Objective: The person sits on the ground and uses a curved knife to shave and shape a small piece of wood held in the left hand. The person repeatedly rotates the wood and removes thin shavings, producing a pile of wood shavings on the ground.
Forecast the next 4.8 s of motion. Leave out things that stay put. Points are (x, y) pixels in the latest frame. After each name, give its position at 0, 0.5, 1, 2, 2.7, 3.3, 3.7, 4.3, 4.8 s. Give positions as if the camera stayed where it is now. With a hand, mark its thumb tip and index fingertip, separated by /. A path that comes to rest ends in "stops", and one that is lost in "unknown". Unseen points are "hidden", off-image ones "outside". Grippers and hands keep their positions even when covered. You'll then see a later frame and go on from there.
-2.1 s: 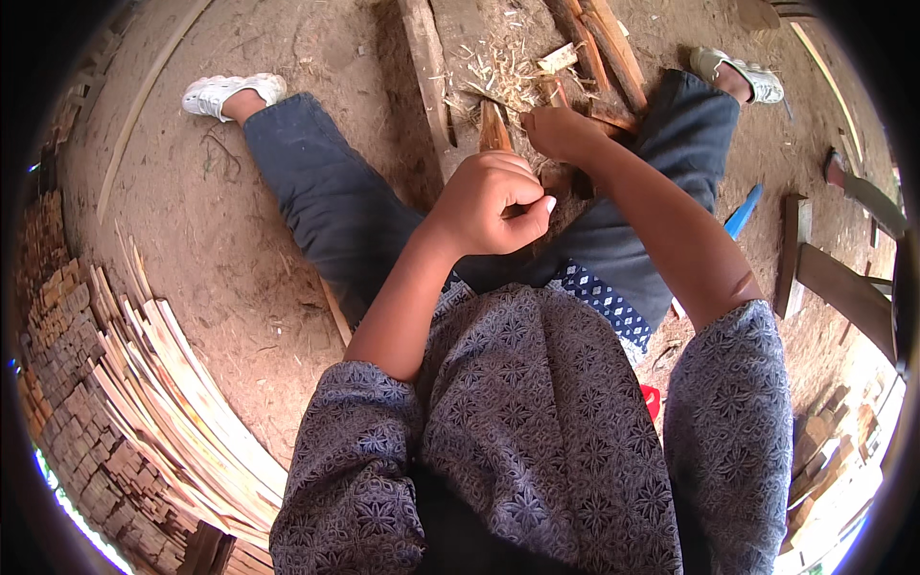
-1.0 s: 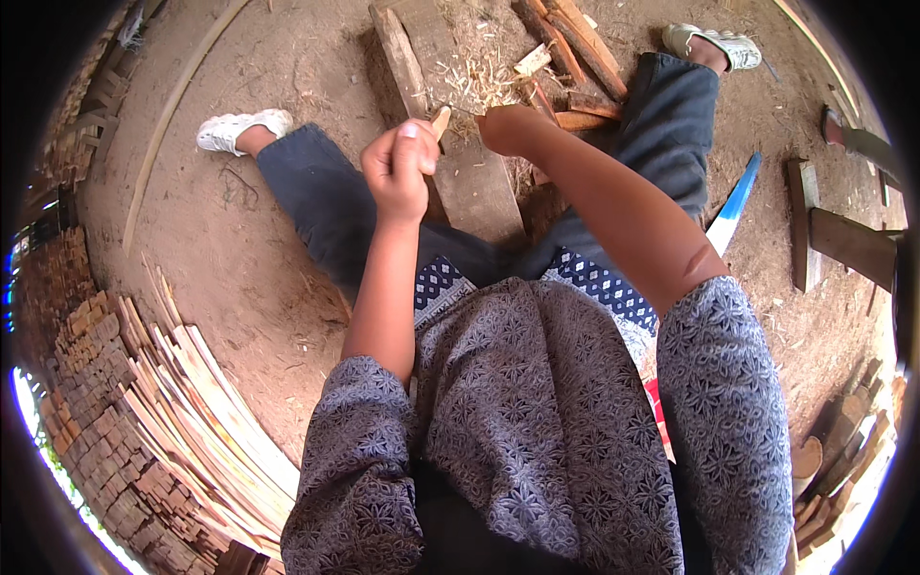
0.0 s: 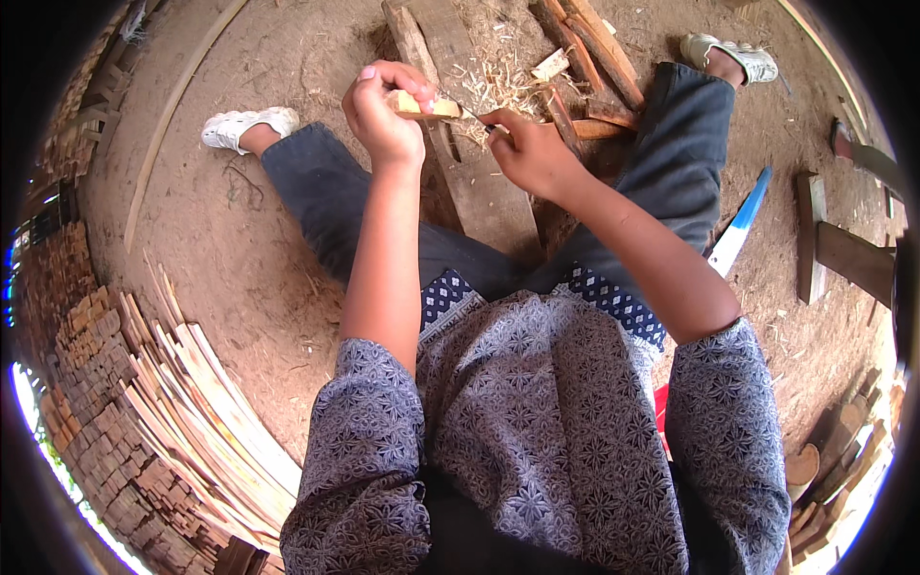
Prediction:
small tapered piece of wood: (425, 108) (444, 114) (447, 115) (437, 124) (440, 126) (421, 123) (417, 119) (454, 111) (443, 118)
left hand: (367, 71)/(408, 88) (401, 89)/(417, 109) (402, 90)/(417, 106) (407, 107)/(419, 117) (397, 119)/(414, 127) (367, 110)/(386, 115) (358, 96)/(394, 108) (401, 93)/(432, 124) (397, 116)/(410, 144)

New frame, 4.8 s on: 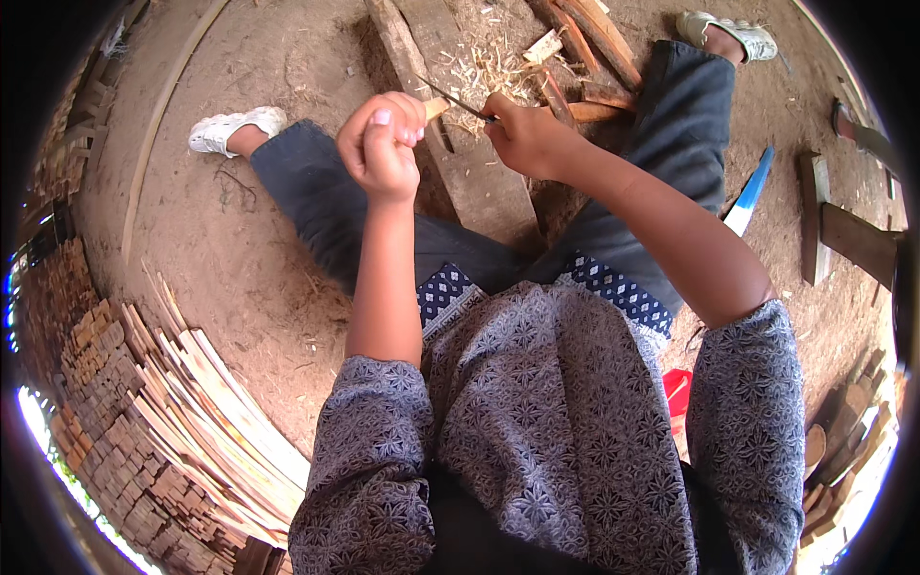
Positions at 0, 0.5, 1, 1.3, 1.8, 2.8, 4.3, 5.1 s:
small tapered piece of wood: (430, 111) (438, 109) (424, 137) (438, 119) (447, 118) (397, 128) (441, 116) (464, 108)
left hand: (381, 112)/(398, 140) (403, 119)/(405, 146) (451, 127)/(441, 149) (402, 140)/(409, 148) (408, 139)/(422, 146) (330, 130)/(360, 133) (399, 124)/(415, 147) (447, 138)/(449, 150)
right hand: (488, 128)/(490, 114) (496, 110)/(498, 104) (494, 124)/(498, 111) (496, 115)/(503, 105) (505, 135)/(511, 133) (485, 127)/(492, 121) (501, 131)/(503, 121) (509, 132)/(508, 126)

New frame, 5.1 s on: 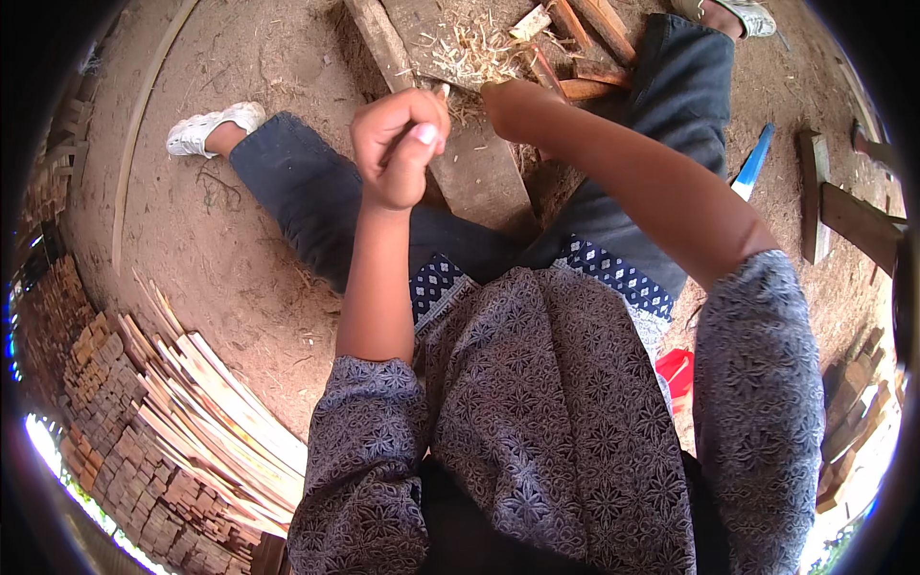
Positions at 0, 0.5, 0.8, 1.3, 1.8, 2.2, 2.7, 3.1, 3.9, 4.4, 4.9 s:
small tapered piece of wood: (441, 96) (434, 119) (434, 113) (429, 117) (431, 116) (436, 115) (431, 109) (436, 118) (428, 129) stops
curved knife: (471, 91) (481, 105) (472, 89) (477, 99) (475, 88) (476, 94) (481, 91) (473, 96) (493, 98) (500, 94) (482, 91)
left hand: (425, 130)/(429, 142) (443, 173)/(432, 179) (465, 166)/(451, 174) (438, 165)/(425, 176) (458, 172)/(441, 181) (471, 172)/(452, 177) (456, 154)/(439, 165) (475, 173)/(458, 182) (460, 187)/(451, 200) (462, 188)/(450, 201) (470, 192)/(456, 202)
right hand: (494, 115)/(493, 107) (495, 121)/(505, 114) (502, 110)/(498, 105) (496, 117)/(503, 106) (493, 101)/(494, 95) (507, 114)/(502, 104) (515, 110)/(508, 103) (502, 123)/(501, 113) (513, 105)/(512, 98) (504, 97)/(517, 99) (498, 97)/(509, 95)

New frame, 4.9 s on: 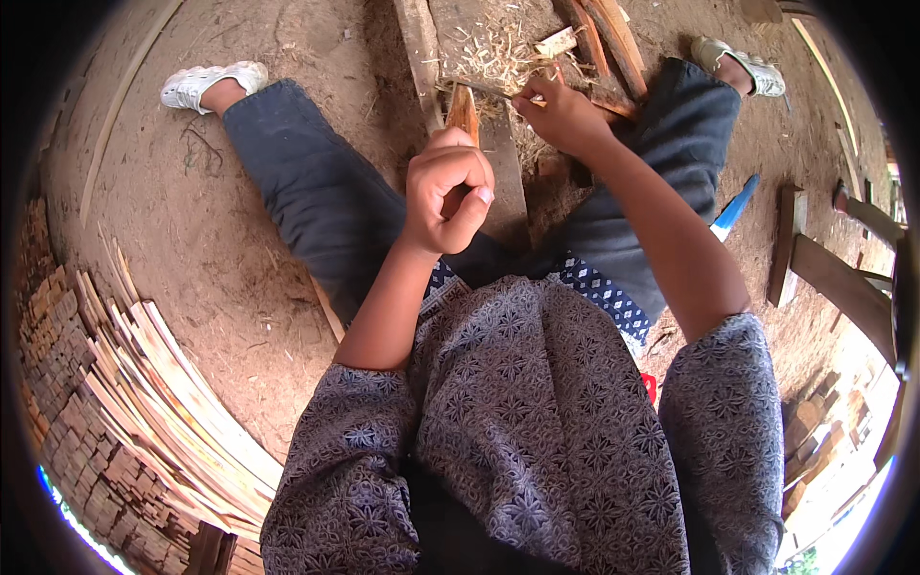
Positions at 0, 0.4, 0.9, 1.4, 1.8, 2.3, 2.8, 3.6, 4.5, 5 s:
small tapered piece of wood: (461, 122) (467, 117) (469, 162) (472, 136) (448, 113) (449, 119) (426, 121) (429, 133) (444, 88) (434, 94)
curved knife: (502, 95) (486, 79) (486, 122) (493, 107) (500, 97) (495, 67) (496, 123) (465, 151) (466, 109) (457, 110)
left hand: (490, 190)/(470, 198) (490, 185)/(472, 196) (511, 231)/(442, 150) (432, 116)/(444, 77) (428, 122)/(409, 91) (447, 136)/(437, 102) (400, 136)/(376, 111) (405, 158)/(380, 140) (428, 108)/(411, 82) (410, 121)/(388, 100)
right hand: (517, 104)/(526, 105) (492, 83)/(501, 90) (461, 154)/(466, 147) (487, 161)/(478, 136) (494, 129)/(499, 106) (456, 114)/(461, 122) (498, 161)/(498, 127) (482, 183)/(473, 168) (488, 144)/(477, 127) (489, 151)/(477, 139)

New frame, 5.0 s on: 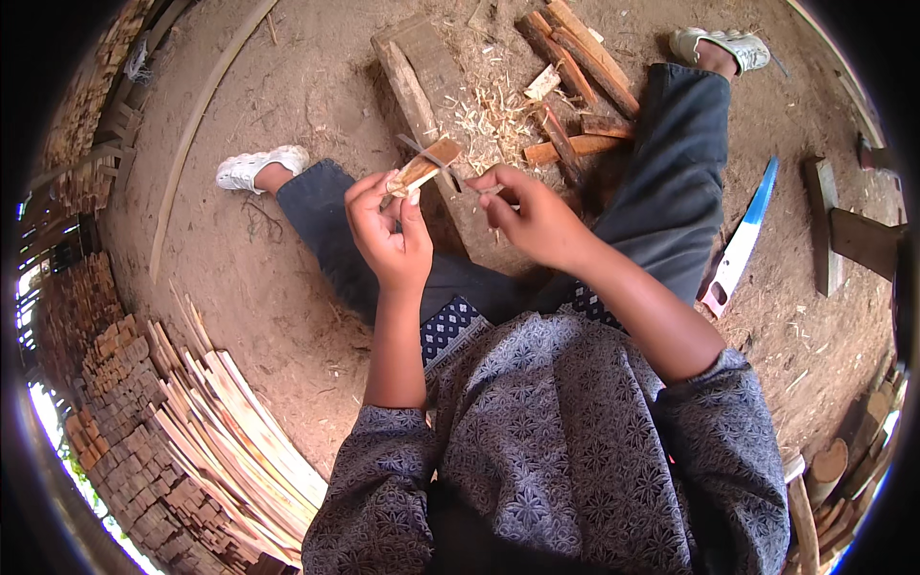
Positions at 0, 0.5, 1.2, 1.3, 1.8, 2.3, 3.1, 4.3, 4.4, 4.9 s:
small tapered piece of wood: (424, 167) (418, 169) (412, 170) (408, 172) (403, 194) (361, 148) (435, 167) (440, 176) (438, 173) (447, 165)
curved knife: (450, 174) (445, 173) (489, 160) (489, 154) (510, 137) (533, 136) (465, 183) (497, 170) (456, 184) (502, 161)
left hand: (411, 191)/(389, 179) (405, 195)/(381, 177) (387, 201)/(366, 181) (382, 201)/(362, 181) (491, 175)/(491, 123) (399, 111)/(369, 63) (364, 169)/(397, 177) (390, 193)/(407, 198) (391, 197)/(402, 196) (414, 183)/(421, 182)
right hand: (483, 204)/(473, 195) (470, 194)/(466, 187) (499, 167)/(496, 162) (499, 172)/(497, 158) (519, 180)/(522, 145) (541, 177)/(552, 153) (484, 214)/(472, 183) (512, 190)/(504, 175) (490, 220)/(476, 198) (518, 180)/(513, 165)

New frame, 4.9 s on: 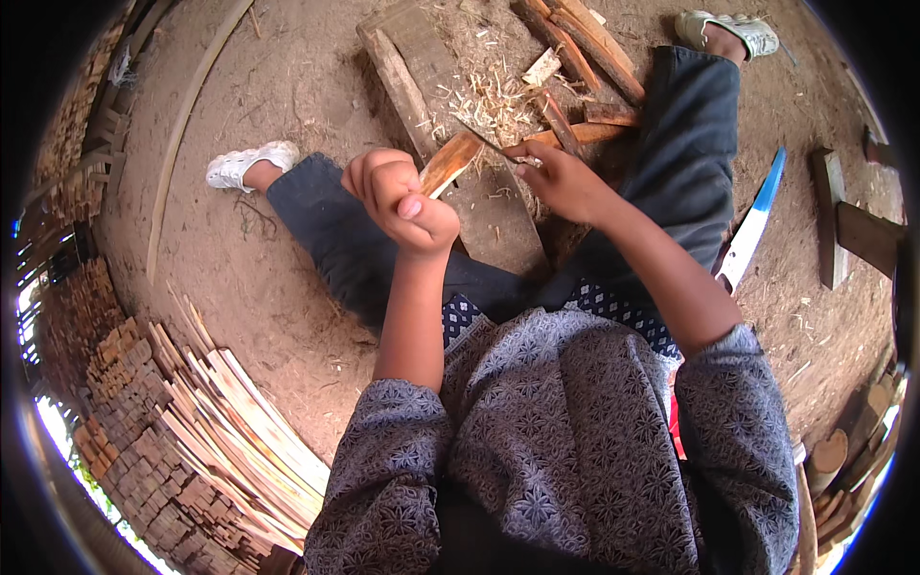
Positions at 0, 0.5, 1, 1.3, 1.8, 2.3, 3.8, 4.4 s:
small tapered piece of wood: (443, 168) (434, 182) (437, 181) (430, 182) (431, 183) (434, 180) (432, 184) (427, 182)
curved knife: (502, 152) (481, 160) (460, 178) (480, 161) (471, 162) (481, 157) (447, 169) (448, 158)
left hand: (407, 193)/(415, 186) (384, 215)/(397, 209) (384, 218)/(395, 208) (378, 218)/(389, 208) (380, 214)/(392, 207) (384, 202)/(396, 202) (391, 223)/(393, 207) (380, 222)/(381, 209)
right hand: (520, 173)/(513, 157) (503, 178)/(494, 163) (486, 190)/(476, 170) (491, 180)/(490, 163) (489, 174)/(488, 160) (495, 173)/(491, 156) (484, 195)/(464, 169) (476, 186)/(458, 160)

